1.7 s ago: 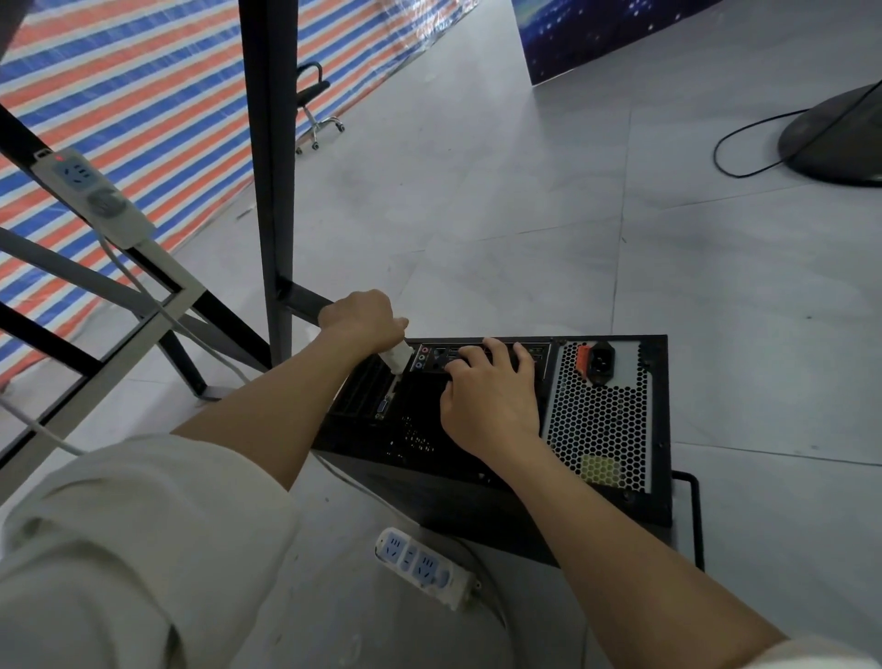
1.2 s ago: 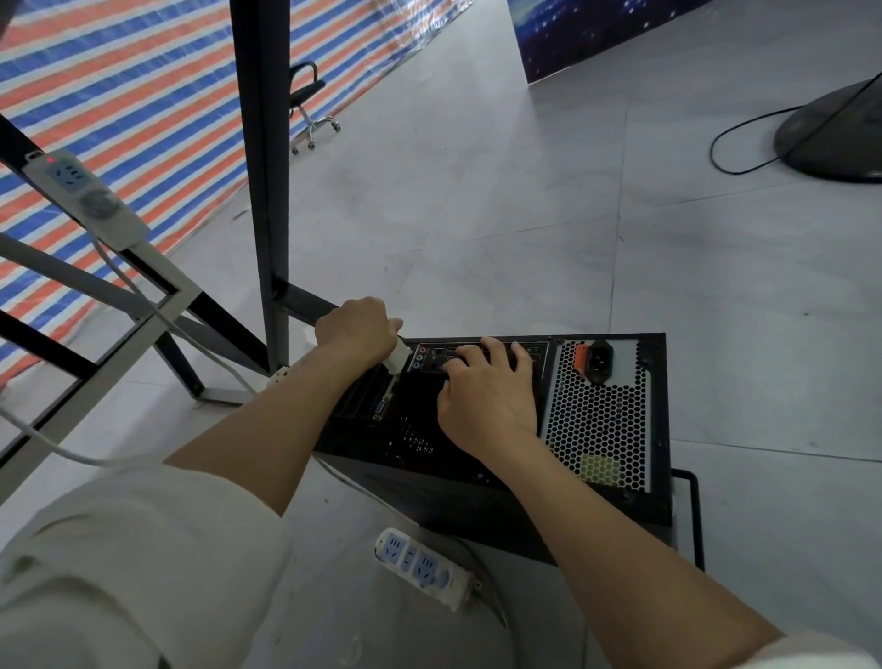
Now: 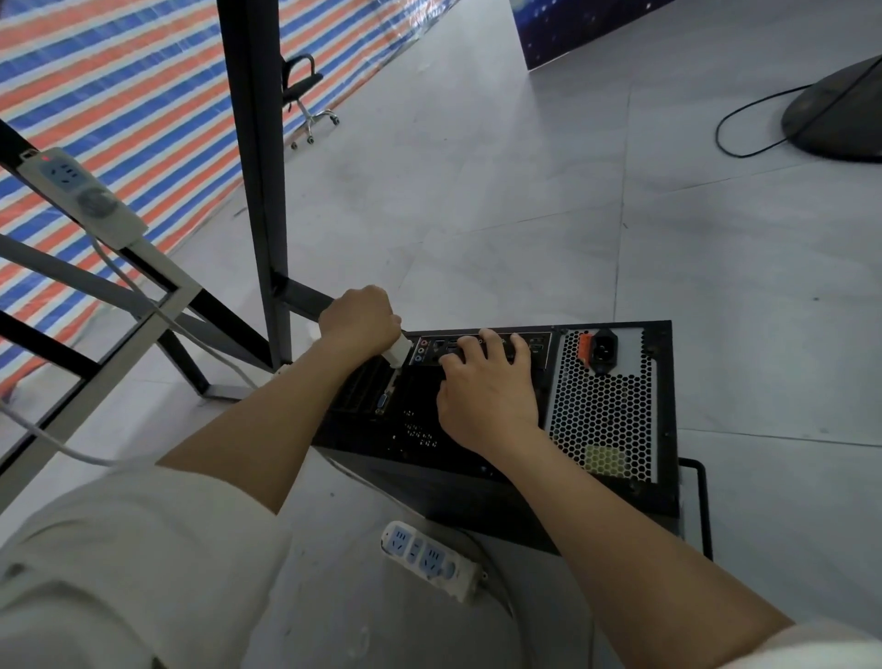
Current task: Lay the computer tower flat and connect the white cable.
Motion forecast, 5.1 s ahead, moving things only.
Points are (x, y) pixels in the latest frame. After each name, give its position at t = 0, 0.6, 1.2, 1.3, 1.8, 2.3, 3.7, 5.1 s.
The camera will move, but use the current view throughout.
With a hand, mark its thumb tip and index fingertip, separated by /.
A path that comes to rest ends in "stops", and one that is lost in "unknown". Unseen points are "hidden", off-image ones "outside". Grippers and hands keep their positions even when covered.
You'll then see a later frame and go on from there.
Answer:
left hand: (391, 314)/(379, 318) (392, 333)/(379, 338) (393, 334)/(378, 339) (404, 340)/(385, 347) (390, 307)/(378, 319) (395, 310)/(381, 311) (396, 315)/(379, 320) (390, 316)/(380, 315)

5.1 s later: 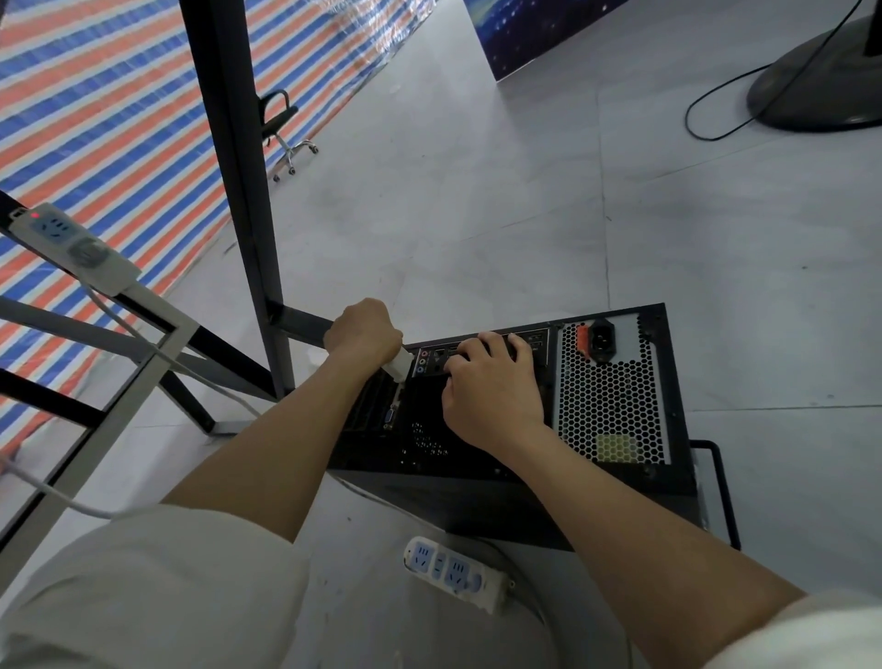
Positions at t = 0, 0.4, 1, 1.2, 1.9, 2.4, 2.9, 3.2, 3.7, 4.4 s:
left hand: (388, 332)/(378, 332) (396, 331)/(377, 343) (385, 334)/(383, 334) (385, 335)/(381, 335) (390, 330)/(373, 333) (387, 334)/(369, 356) (388, 342)/(391, 352) (378, 351)/(389, 356) (380, 349)/(383, 359) (380, 350)/(380, 359)

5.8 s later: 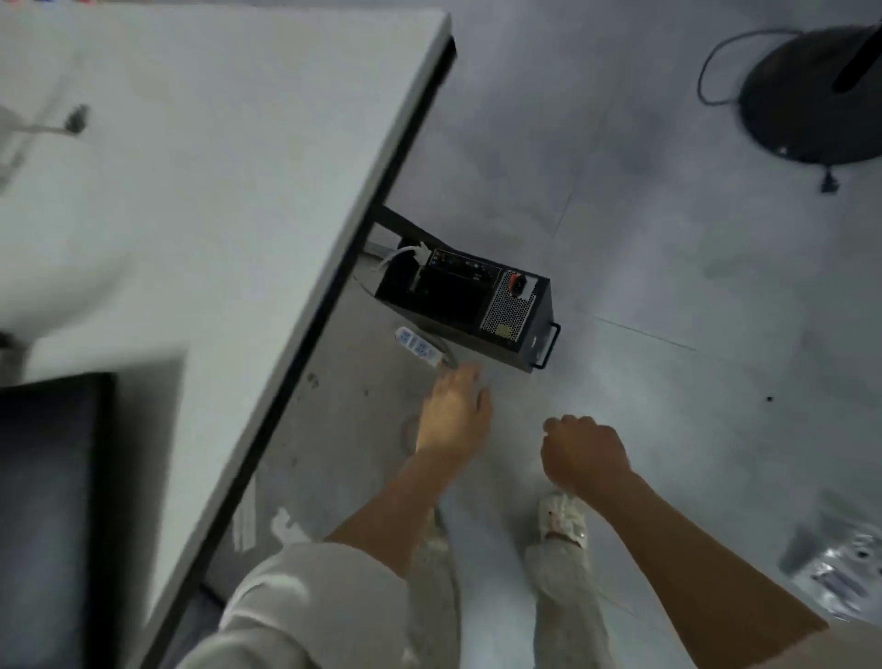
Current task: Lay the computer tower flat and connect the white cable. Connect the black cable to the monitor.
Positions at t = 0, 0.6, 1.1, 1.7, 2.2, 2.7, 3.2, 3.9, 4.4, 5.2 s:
left hand: (479, 390)/(476, 368) outside unknown
right hand: (554, 433)/(550, 430) outside outside outside outside outside outside outside outside outside

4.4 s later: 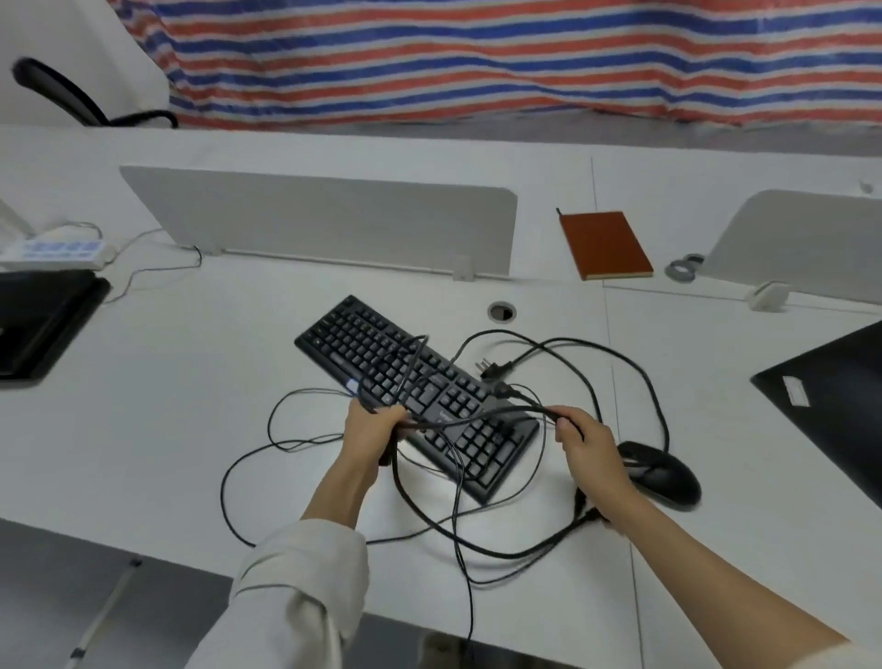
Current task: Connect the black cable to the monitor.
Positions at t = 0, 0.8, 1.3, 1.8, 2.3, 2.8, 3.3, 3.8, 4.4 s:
bunch of black power cables: (489, 421) (490, 357) (496, 407) (492, 428) (483, 414) (479, 442) (477, 479) (475, 461) (455, 438)
left hand: (403, 417)/(387, 404) (491, 322)/(496, 357) (497, 359)/(497, 367) (441, 333)/(452, 341) (396, 340)/(392, 356) (365, 361)/(360, 374) (375, 382)/(366, 392) (391, 378)/(393, 388) (448, 341)/(462, 359)
right hand: (562, 417)/(541, 408) (550, 368)/(536, 369) (558, 412)/(559, 405) (561, 451)/(556, 445) (588, 394)/(588, 397) (597, 437)/(584, 432) (617, 435)/(622, 443) (568, 390)/(562, 378) (498, 410)/(458, 364)

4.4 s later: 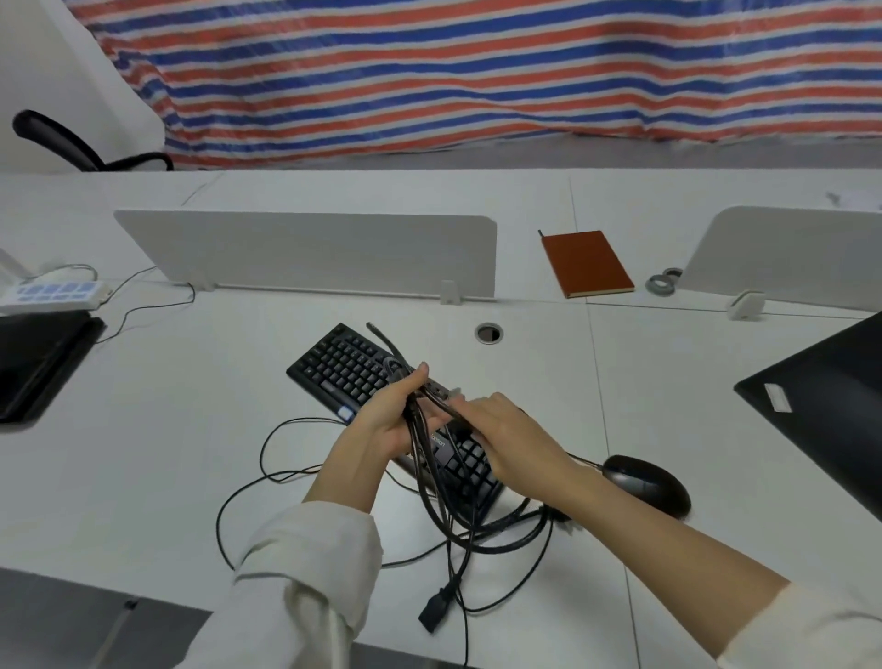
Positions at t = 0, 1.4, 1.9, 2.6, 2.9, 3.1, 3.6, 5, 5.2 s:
bunch of black power cables: (448, 462) (391, 336) (789, 481) hidden hidden hidden outside outside outside
left hand: (432, 368)/(447, 384) (345, 247)/(357, 239) (766, 315)/outside unknown
right hand: (483, 434)/(442, 390) (532, 443)/(519, 430) (849, 449)/outside unknown

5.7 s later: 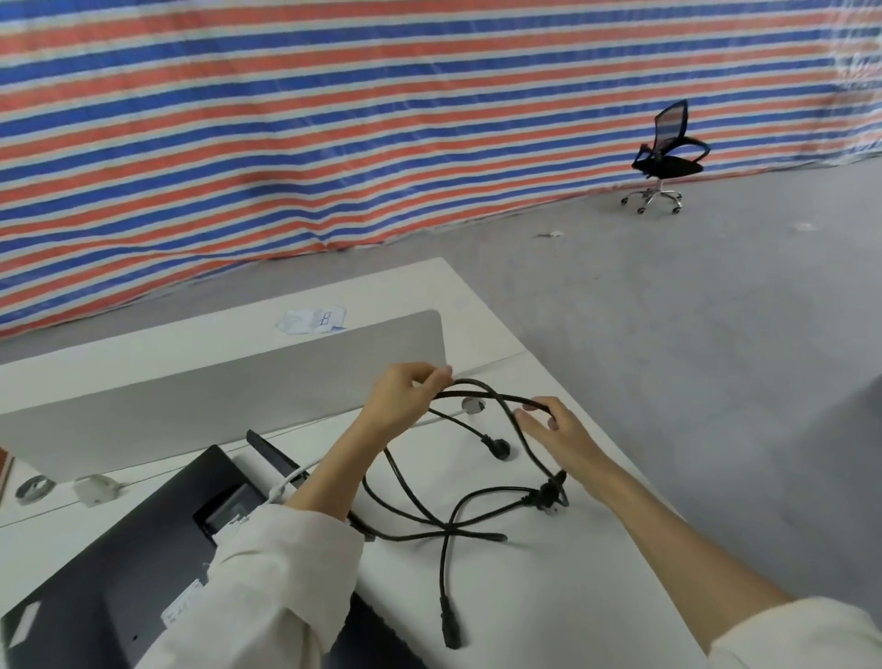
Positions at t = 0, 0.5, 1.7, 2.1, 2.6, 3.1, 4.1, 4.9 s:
bunch of black power cables: (462, 483) (467, 493) (476, 520) (499, 514) (459, 534) (393, 522) (429, 503) (424, 500)
left hand: (447, 366)/(452, 385) (443, 361)/(438, 374) (419, 424)/(422, 431) (423, 418)/(434, 426) (330, 539)/(337, 533) (207, 642)/(223, 639) (187, 651)/(152, 645) (183, 651)/(153, 646)
right hand: (516, 409)/(518, 406) (567, 439)/(551, 426) (527, 362)/(519, 362) (518, 350)/(511, 349) (356, 485)/(359, 516) (253, 623)/(239, 607) (298, 570)/(293, 559) (297, 557)/(286, 569)

